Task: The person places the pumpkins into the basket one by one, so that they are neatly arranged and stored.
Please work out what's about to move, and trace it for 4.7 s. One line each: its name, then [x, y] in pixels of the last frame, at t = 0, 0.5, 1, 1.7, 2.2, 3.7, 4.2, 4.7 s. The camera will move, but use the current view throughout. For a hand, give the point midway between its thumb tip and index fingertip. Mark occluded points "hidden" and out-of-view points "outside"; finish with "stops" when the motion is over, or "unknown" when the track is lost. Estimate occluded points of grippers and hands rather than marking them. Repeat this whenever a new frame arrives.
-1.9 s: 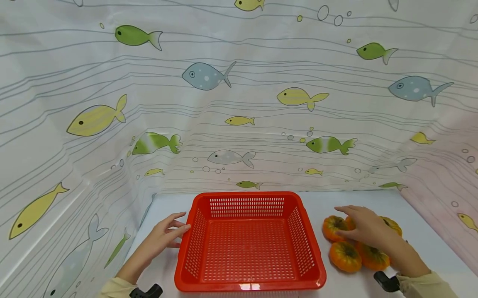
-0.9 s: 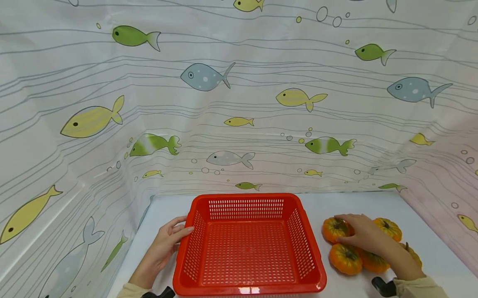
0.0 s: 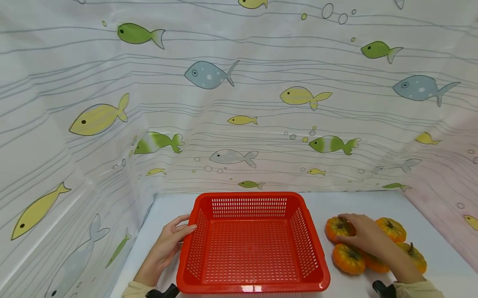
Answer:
small orange pumpkin: [339, 229] [340, 228] [340, 220] [336, 216] [330, 210] [279, 206] [261, 208] [247, 212]
right hand: [332, 231] [332, 230] [331, 222] [328, 216] [324, 210] [272, 207] [254, 209] [240, 214]

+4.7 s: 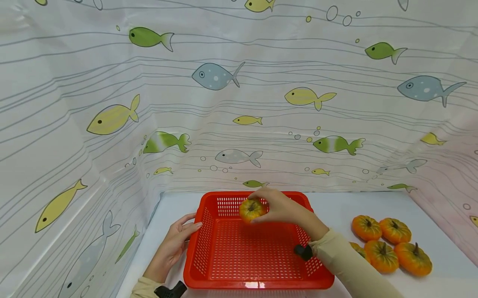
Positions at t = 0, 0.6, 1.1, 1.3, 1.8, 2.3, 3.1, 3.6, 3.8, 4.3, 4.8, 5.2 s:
small orange pumpkin: [252, 211] [239, 217] [235, 220] [233, 221] [232, 222] stops
right hand: [245, 213] [232, 219] [227, 222] [226, 223] [226, 224] [226, 224] [225, 224] [225, 224] [225, 224] [227, 220] [229, 215] [228, 211]

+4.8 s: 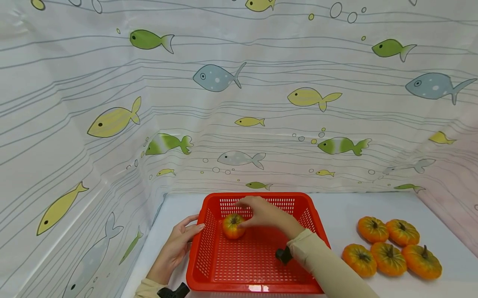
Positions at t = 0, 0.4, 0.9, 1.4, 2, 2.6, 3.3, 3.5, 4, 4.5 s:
right hand: [232, 217] [231, 213] [232, 208] [235, 205] [250, 205] [275, 204] [313, 205] [324, 207] [345, 213] [359, 219]

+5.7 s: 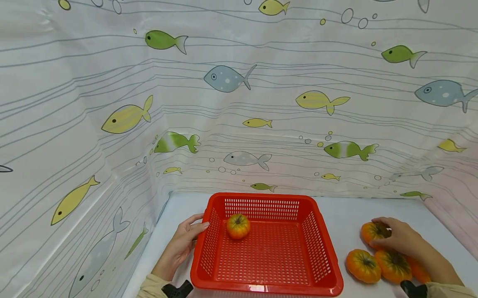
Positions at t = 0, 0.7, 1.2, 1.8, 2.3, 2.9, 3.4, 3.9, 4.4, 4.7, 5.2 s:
small orange pumpkin: [376, 234] [371, 228] [363, 222] [351, 217] [344, 214] [333, 212] [321, 210] [305, 209] [292, 209] [285, 211] [275, 216]
right hand: [367, 233] [363, 226] [354, 222] [345, 216] [339, 214] [327, 211] [315, 210] [299, 210] [287, 210] [280, 213] [269, 218]

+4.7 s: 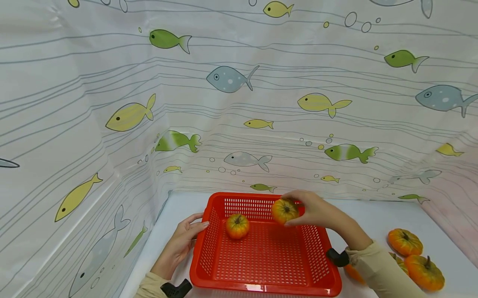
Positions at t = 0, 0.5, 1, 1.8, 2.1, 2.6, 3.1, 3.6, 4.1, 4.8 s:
small orange pumpkin: [285, 212] [276, 217] [268, 221] [264, 223] [262, 225] stops
right hand: [280, 213] [268, 218] [261, 223] [257, 226] stops

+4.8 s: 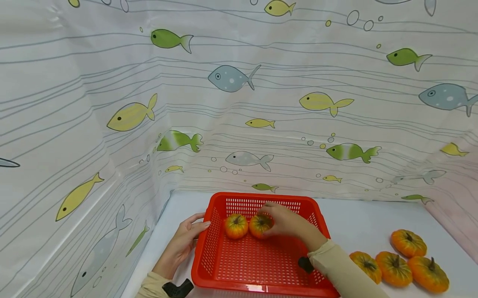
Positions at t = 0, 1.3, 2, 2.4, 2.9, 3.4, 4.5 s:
right hand: [255, 226] [260, 218] [272, 212] [279, 209] [289, 207] [304, 210] [345, 216]

